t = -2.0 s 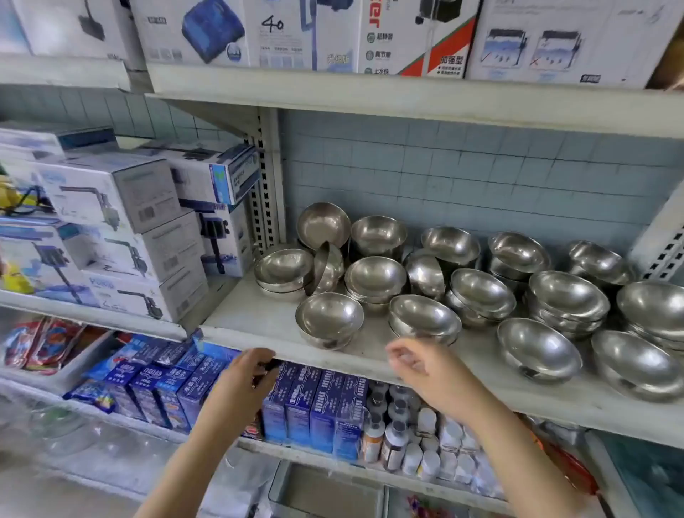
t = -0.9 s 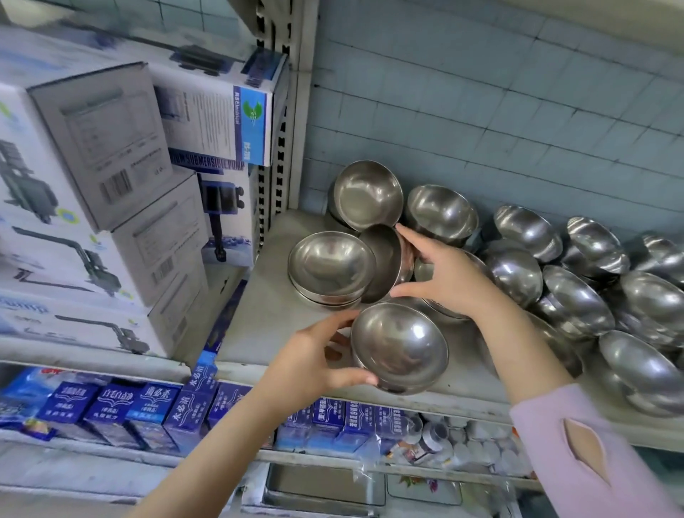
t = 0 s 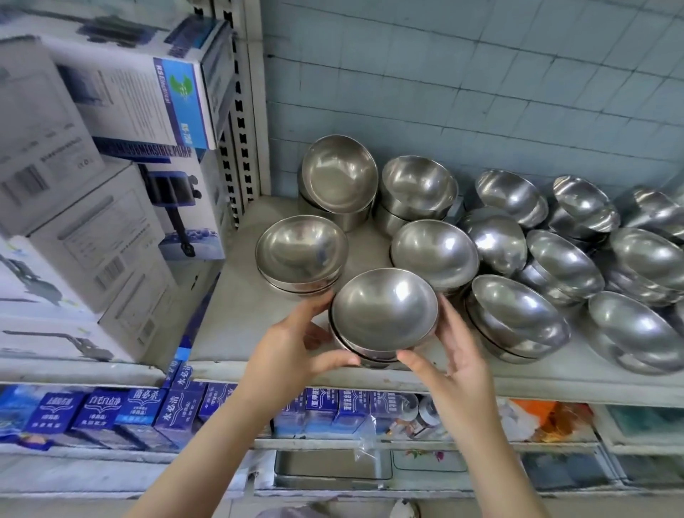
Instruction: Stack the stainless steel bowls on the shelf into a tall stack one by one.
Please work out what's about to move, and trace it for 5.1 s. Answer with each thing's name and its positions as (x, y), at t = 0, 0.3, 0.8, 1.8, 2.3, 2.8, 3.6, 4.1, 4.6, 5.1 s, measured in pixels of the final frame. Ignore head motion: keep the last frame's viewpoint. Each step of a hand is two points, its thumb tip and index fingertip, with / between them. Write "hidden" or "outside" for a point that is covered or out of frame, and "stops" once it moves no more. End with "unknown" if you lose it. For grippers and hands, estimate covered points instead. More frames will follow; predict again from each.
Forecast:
stainless steel bowl: (376, 358) (379, 362) (378, 363) (349, 330) (355, 331) (355, 333) (348, 335) (334, 337) (324, 329) (328, 320)
stainless steel bowl: (384, 311) (384, 313) (382, 314) (356, 289) (356, 320) (357, 325) (351, 327) (336, 328) (327, 321) (327, 314)
stainless steel bowl: (301, 251) (301, 251) (301, 251) (288, 223) (359, 268) (360, 277) (359, 277) (359, 277) (330, 310) (327, 306)
stainless steel bowl: (297, 289) (297, 289) (297, 289) (297, 289) (297, 289) (297, 289) (256, 230) (337, 264) (332, 258) (326, 255)
left hand: (362, 364)/(338, 292) (362, 369)/(340, 294) (364, 367)/(335, 297) (290, 261)/(252, 200) (347, 307)/(319, 224) (351, 325)/(325, 235) (263, 264)/(217, 211) (322, 305)/(296, 217) (314, 298)/(288, 217) (331, 317)/(293, 242)
right hand: (392, 359)/(433, 294) (403, 358)/(432, 298) (401, 366)/(431, 300) (361, 344)/(391, 280) (362, 344)/(392, 283) (364, 343)/(392, 282) (362, 347)/(392, 280) (346, 348)/(372, 283) (335, 339)/(358, 278) (416, 281)/(450, 220)

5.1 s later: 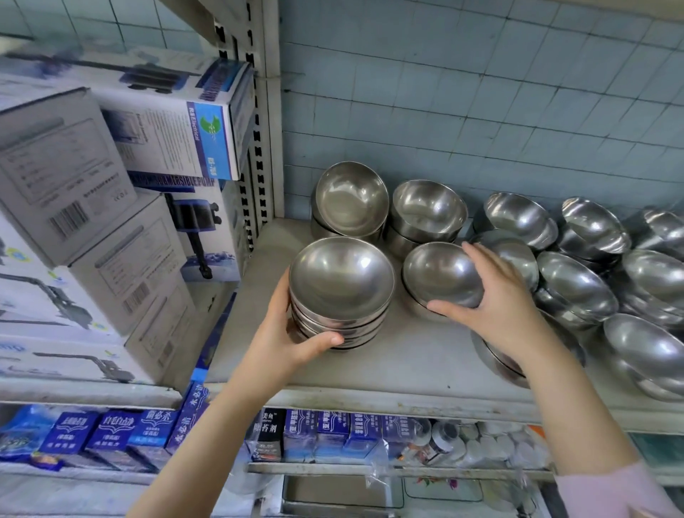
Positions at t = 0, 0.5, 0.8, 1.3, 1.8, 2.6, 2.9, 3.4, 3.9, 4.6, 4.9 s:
stainless steel bowl: (344, 344) (345, 343) (346, 345) (347, 346) (333, 329) (300, 305) stops
stainless steel bowl: (342, 336) (343, 336) hidden hidden hidden (301, 294) (301, 294) hidden hidden hidden hidden
stainless steel bowl: (341, 328) (342, 328) hidden hidden hidden (301, 284) (301, 284) hidden hidden hidden hidden
stainless steel bowl: (341, 279) (340, 278) (332, 280) hidden hidden (301, 272) (301, 272) hidden hidden hidden hidden
stainless steel bowl: (440, 274) (436, 271) (396, 232) (336, 268) (336, 255) (300, 234) stops
stainless steel bowl: (427, 309) (427, 309) (427, 309) (427, 309) (427, 309) (412, 308) (418, 312) (422, 312) (368, 344) (403, 352) (404, 354)
stainless steel bowl: (533, 341) (533, 341) (533, 341) (533, 341) (533, 341) (533, 341) (533, 341) (550, 333) (394, 306) (409, 310) (410, 312)
stainless steel bowl: (516, 375) (516, 375) (516, 375) (516, 375) (516, 375) (516, 375) (516, 375) (516, 375) (516, 375) (526, 353) (530, 352)
left hand: (347, 340)/(308, 265) (339, 334)/(305, 264) (343, 335)/(306, 264) (343, 333)/(305, 263) (337, 342)/(300, 276) (322, 360)/(310, 330) (408, 361)/(361, 287) (406, 361)/(380, 295) (384, 367)/(354, 309) (402, 368)/(369, 310) (398, 365)/(369, 309)
right hand: (429, 304)/(461, 243) (423, 304)/(455, 236) (379, 275)/(405, 184) (326, 315)/(346, 218) (406, 264)/(402, 235) (403, 351)/(391, 332) (489, 351)/(537, 293) (516, 360)/(572, 304) (386, 345)/(413, 273) (498, 383)/(556, 305) (503, 382)/(562, 323)

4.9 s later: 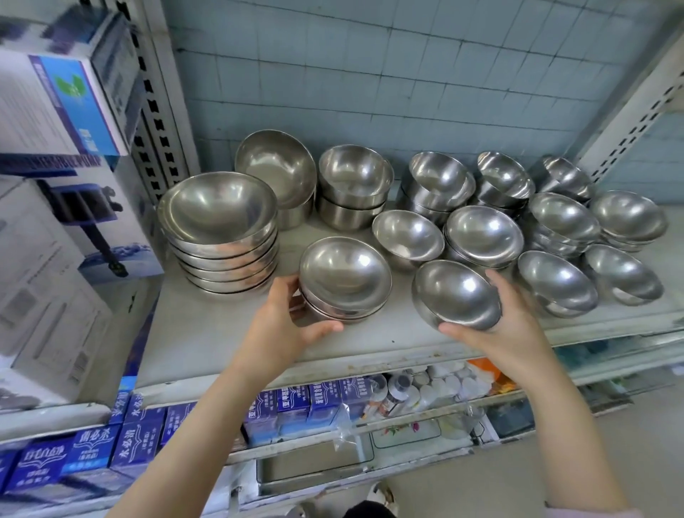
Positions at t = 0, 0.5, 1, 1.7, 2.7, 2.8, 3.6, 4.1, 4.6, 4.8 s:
stainless steel bowl: (342, 316) (343, 317) (337, 319) (345, 311) (345, 311) (346, 312) (377, 303) stops
stainless steel bowl: (344, 276) (340, 277) (335, 312) (353, 301) hidden hidden hidden hidden hidden hidden
stainless steel bowl: (456, 295) (409, 249) (350, 268) (352, 259) (337, 268) (333, 289) hidden hidden hidden hidden
stainless steel bowl: (408, 237) (408, 237) (408, 237) (414, 234) (393, 219) (368, 240) (383, 244) (386, 242) (376, 269) (372, 268)
stainless steel bowl: (484, 233) (484, 233) (484, 233) (484, 233) (484, 233) (484, 233) (480, 230) (492, 228) (403, 219) (397, 228)
left hand: (342, 330)/(308, 280) (342, 329)/(307, 280) (348, 326)/(298, 255) (345, 325)/(298, 264) (344, 326)/(295, 266) (345, 327)/(295, 267) (382, 316)/(329, 267) stops
right hand: (438, 327)/(483, 265) (410, 297)/(440, 216) (355, 309)/(370, 231) (412, 264)/(410, 199) (390, 261)/(365, 157) (366, 282)/(342, 178) (476, 258)/(490, 198) (490, 249)/(503, 189) (401, 256)/(405, 173) (391, 270)/(398, 186)

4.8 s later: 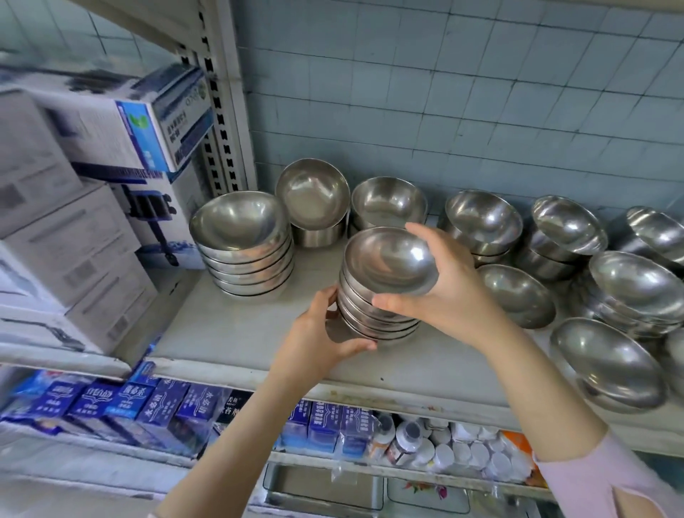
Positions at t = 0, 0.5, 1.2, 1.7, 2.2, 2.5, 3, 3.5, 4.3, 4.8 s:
stainless steel bowl: (379, 336) (374, 335) (338, 313) (338, 313) (338, 313) hidden hidden hidden hidden hidden
stainless steel bowl: (368, 298) (357, 292) (342, 283) hidden hidden hidden hidden hidden hidden hidden
stainless steel bowl: (390, 263) (388, 263) (348, 243) stops
stainless steel bowl: (516, 296) (516, 296) (516, 296) (516, 296) (495, 322) (468, 327) (461, 348) (483, 343) (502, 346) (473, 340)
stainless steel bowl: (607, 363) (607, 363) (607, 363) (607, 363) (610, 361) (530, 300) (473, 311) (479, 305) (486, 305) (453, 316)
stainless steel bowl: (638, 284) (638, 284) (638, 284) (638, 284) (638, 284) (638, 284) (638, 284) (638, 284) (645, 285) (499, 278)
left hand: (377, 347)/(340, 288) (373, 343)/(335, 285) (332, 335)/(301, 322) (518, 352)/(458, 278) (487, 371)/(441, 299) (472, 368)/(437, 297) (461, 366)/(422, 300) (482, 357)/(434, 296) (504, 361)/(437, 300) (479, 348)/(439, 294)
right hand: (374, 303)/(403, 222) (424, 278)/(440, 240) (472, 304)/(439, 288) (589, 389)/(664, 361) (604, 412)/(639, 340) (538, 347)/(576, 268) (485, 353)/(503, 281) (602, 287)/(643, 244) (622, 305)/(672, 255) (491, 309)/(509, 239)

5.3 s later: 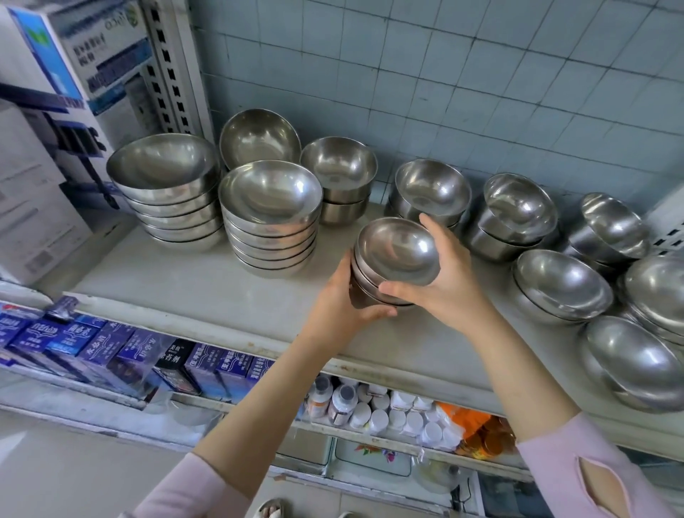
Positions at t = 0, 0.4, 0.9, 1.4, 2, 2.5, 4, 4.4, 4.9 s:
stainless steel bowl: (374, 301) (384, 301) (384, 301) (383, 302) (380, 300) (382, 300) (359, 287) stops
stainless steel bowl: (382, 288) (388, 293) hidden hidden hidden hidden hidden (361, 280) (361, 280)
stainless steel bowl: (398, 253) (401, 254) (400, 254) (386, 258) hidden hidden hidden (363, 268) (363, 268)
stainless steel bowl: (562, 283) (562, 283) (557, 274) (443, 229) (404, 247) (409, 245) (363, 256) stops
stainless steel bowl: (547, 313) (547, 313) (547, 313) (547, 313) (547, 313) (545, 285) (373, 218) stops
left hand: (396, 315)/(370, 256) (402, 315)/(359, 257) (399, 316)/(359, 258) (399, 314)/(358, 259) (397, 313)/(360, 260) (398, 313)/(361, 256) (371, 300)/(324, 229) (351, 309)/(319, 262) (517, 372)/(506, 319)
right hand: (378, 288)/(419, 212) (522, 270)/(593, 237) (521, 283)/(583, 246) (414, 250)/(456, 188) (389, 270)/(427, 202) (517, 300)/(557, 266) (366, 261)/(420, 185) (389, 277)/(456, 209) outside

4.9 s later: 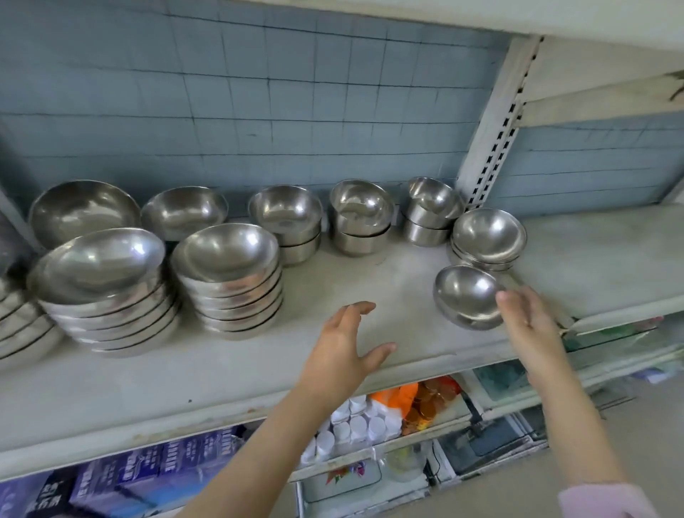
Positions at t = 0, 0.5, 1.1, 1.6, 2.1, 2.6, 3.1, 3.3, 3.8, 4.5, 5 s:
stainless steel bowl: (469, 296) (422, 282) (425, 278) (406, 302) (420, 303) (425, 295) (415, 302) (403, 301) (417, 298) (423, 299) (413, 303)
stainless steel bowl: (488, 234) (488, 234) (488, 230) (427, 270) (430, 269) (414, 267) (396, 286) (401, 288) (413, 292) stops
stainless steel bowl: (483, 260) (483, 260) (483, 260) (483, 260) (483, 260) (486, 244) (427, 246) (418, 257) (413, 259) (406, 263) (414, 286)
stainless steel bowl: (481, 268) (481, 268) (481, 268) (481, 268) (481, 268) (481, 268) (481, 268) (481, 268) (481, 268) (458, 223) (413, 253)
left hand: (394, 343)/(374, 302) (433, 321)/(379, 268) (434, 314)/(395, 266) (430, 315)/(381, 272) (439, 310)/(380, 269) (435, 301)/(375, 259) (431, 300)/(373, 262) (431, 303)/(372, 262) (431, 302)/(370, 264) (434, 302)/(379, 262) (420, 313)/(370, 274)
right hand: (499, 290)/(516, 278) (486, 255)/(526, 211) (479, 259)/(508, 200) (433, 296)/(431, 229) (452, 289)/(440, 215) (480, 264)/(492, 222) (424, 272)/(439, 207) (414, 285)/(430, 220) (470, 260)/(496, 217) (456, 252)/(466, 192) (431, 306)/(444, 227)

